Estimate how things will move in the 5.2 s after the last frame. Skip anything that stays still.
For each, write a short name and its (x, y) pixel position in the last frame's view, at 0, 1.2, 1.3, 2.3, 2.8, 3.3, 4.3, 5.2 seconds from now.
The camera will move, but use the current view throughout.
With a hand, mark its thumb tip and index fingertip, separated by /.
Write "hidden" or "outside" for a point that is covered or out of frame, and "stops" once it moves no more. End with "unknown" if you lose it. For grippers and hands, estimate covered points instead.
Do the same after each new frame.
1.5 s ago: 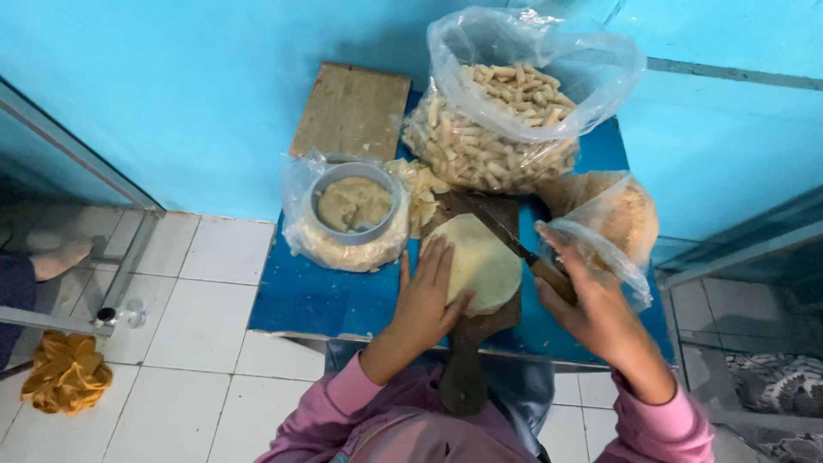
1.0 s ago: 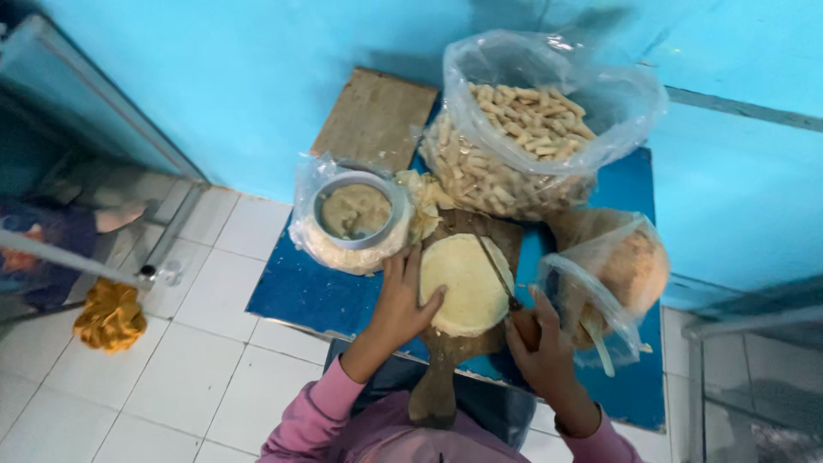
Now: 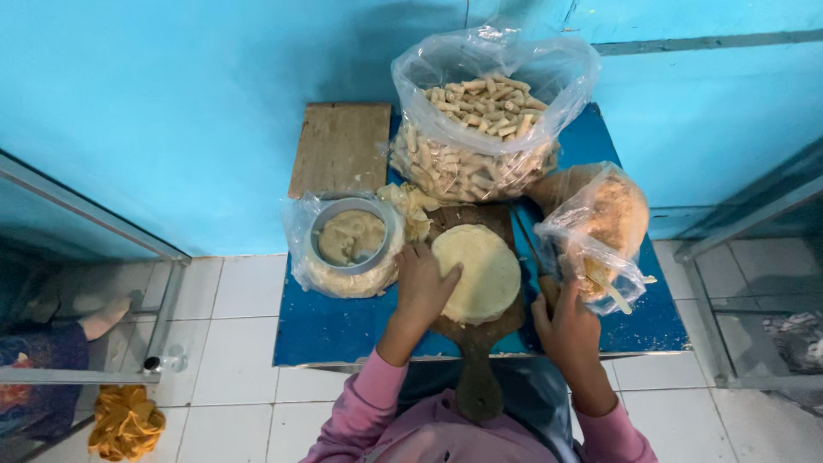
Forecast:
wooden-handled kitchen knife: (540, 266) (519, 305) stops
thick stack of round pastry wrappers: (473, 273) (490, 291) (491, 299) (472, 291) (471, 291) (472, 296) (475, 301) (456, 330)
left hand: (462, 265)/(429, 252) (482, 289)/(474, 265) (487, 305)/(477, 278) (479, 344)/(484, 313) (475, 329)/(473, 314) (467, 327)/(471, 312) (465, 319)/(466, 305) (447, 300)/(461, 285)
right hand: (536, 296)/(567, 265) (496, 292)/(493, 223) (506, 303)/(495, 235) (518, 329)/(511, 299) (495, 326)/(486, 281) (502, 323)/(498, 286) (498, 321)/(490, 267) (477, 306)/(481, 265)

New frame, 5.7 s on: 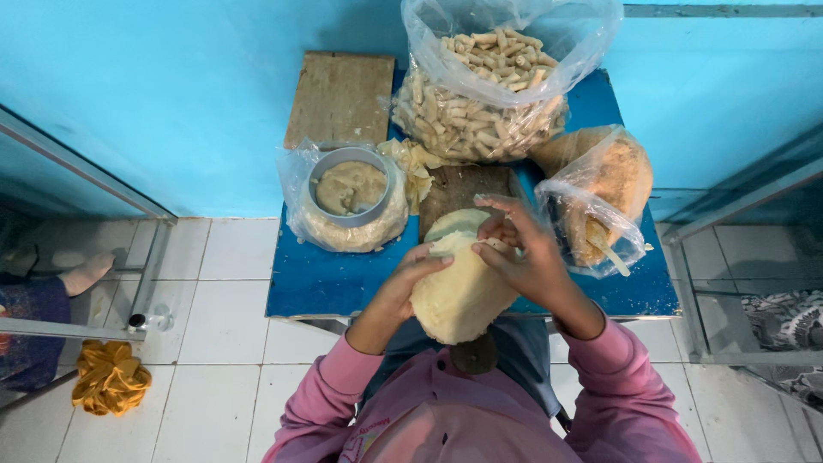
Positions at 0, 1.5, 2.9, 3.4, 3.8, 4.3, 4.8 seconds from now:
wooden-handled kitchen knife: (522, 193) (522, 193) (522, 193) (543, 235) (552, 234) (519, 256) (492, 258)
thick stack of round pastry wrappers: (463, 287) (479, 191) (473, 247) stops
left hand: (448, 256)/(463, 245) (464, 203)/(467, 182) (463, 290)/(475, 272) (500, 273)/(491, 218) (500, 275)/(487, 217) (483, 270)/(465, 223) (475, 273)/(449, 222)
right hand: (476, 249)/(479, 204) (510, 204)/(521, 140) (520, 277)/(500, 256) (542, 269)/(557, 231) (556, 265)/(558, 228) (526, 292)/(523, 250) (501, 296)/(497, 254)

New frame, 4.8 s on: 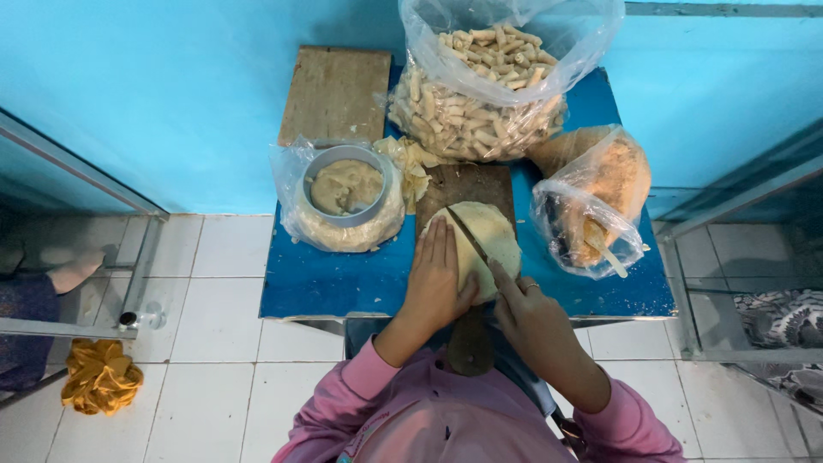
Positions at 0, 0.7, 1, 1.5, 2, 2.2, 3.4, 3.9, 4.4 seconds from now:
wooden-handled kitchen knife: (490, 264) (483, 266) (477, 255) (473, 245) (478, 246) (477, 251) (498, 271) (504, 277) (515, 291)
right hand: (498, 300)/(494, 258) (495, 303)/(490, 260) (488, 292)/(485, 253) (483, 288)/(481, 246) (480, 293)/(484, 249) (480, 294)/(481, 252) (503, 315)/(496, 271) (512, 326)/(504, 280) (522, 336)/(510, 286)

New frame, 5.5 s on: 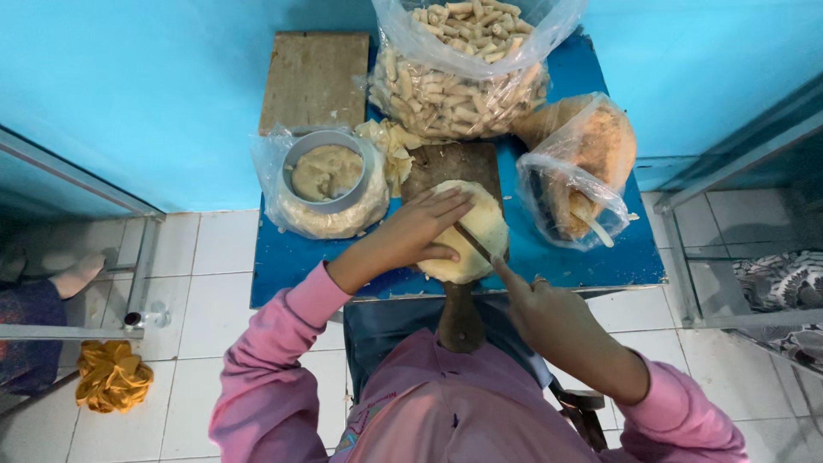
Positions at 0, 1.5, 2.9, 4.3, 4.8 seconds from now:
wooden-handled kitchen knife: (494, 262) (491, 270) (494, 276) (495, 281) (525, 265)
left hand: (459, 265)/(475, 200) (469, 277)/(466, 201) (457, 273)/(490, 231) (466, 280)/(499, 230) (434, 223)/(436, 200)
right hand: (517, 308)/(503, 256) (511, 323)/(502, 271) (508, 323)/(502, 277) (510, 326)/(503, 278) (547, 312)/(539, 257)

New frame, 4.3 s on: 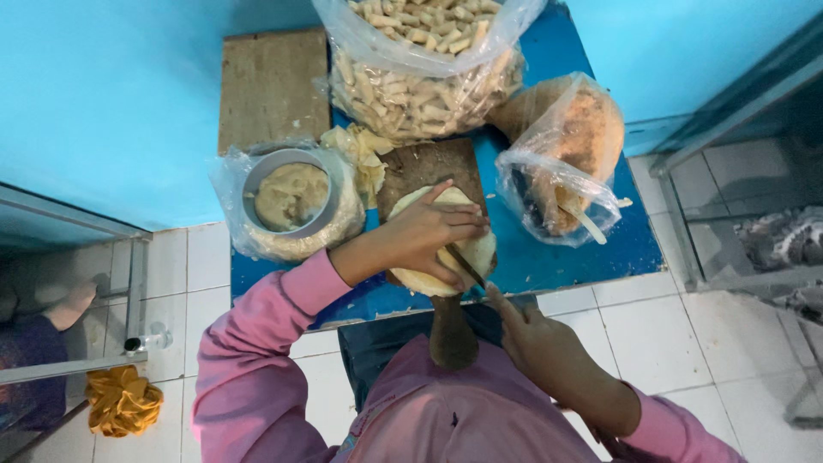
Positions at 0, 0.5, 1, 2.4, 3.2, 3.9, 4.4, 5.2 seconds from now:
wooden-handled kitchen knife: (486, 287) (514, 273) (476, 254) (505, 243) (520, 248) (520, 249) (534, 253) (533, 291)
thick stack of round pastry wrappers: (442, 240) (442, 240) (442, 240) (442, 240) (436, 238) (435, 239) (437, 239) (410, 207)
left hand: (455, 290)/(484, 233) (412, 238)/(411, 214) (416, 233)/(406, 221) (457, 285)/(453, 257) (457, 278)/(452, 273) (463, 284)/(458, 269) (456, 277)/(455, 271) (380, 209)/(386, 210)
right hand: (506, 333)/(494, 284) (541, 321)/(528, 264) (493, 291)/(483, 242) (520, 280)/(515, 233) (531, 281)/(530, 237) (529, 279)/(527, 235) (547, 287)/(547, 240) (558, 321)/(535, 273)

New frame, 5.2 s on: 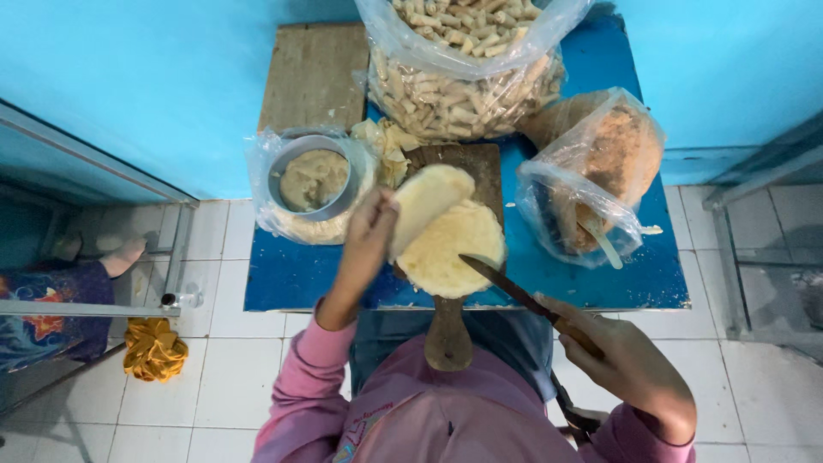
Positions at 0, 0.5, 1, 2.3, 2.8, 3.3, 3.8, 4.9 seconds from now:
wooden-handled kitchen knife: (540, 309) (533, 300) (530, 297) (467, 263) (448, 244) (447, 245) (441, 234) (454, 254)
thick stack of round pastry wrappers: (428, 206) (287, 143) (320, 181) (319, 187) stops
left hand: (396, 203)/(402, 206) (234, 107)/(251, 108) (269, 137)/(270, 142) (438, 265)/(424, 233) (440, 267)/(426, 234) (439, 265)/(425, 233) stops
right hand: (562, 344)/(545, 290) (555, 336)/(542, 283) (554, 333)/(539, 280) (488, 303)/(473, 257) (474, 290)/(456, 246) (470, 291)/(455, 246) (463, 285)/(445, 234) (472, 302)/(457, 253)

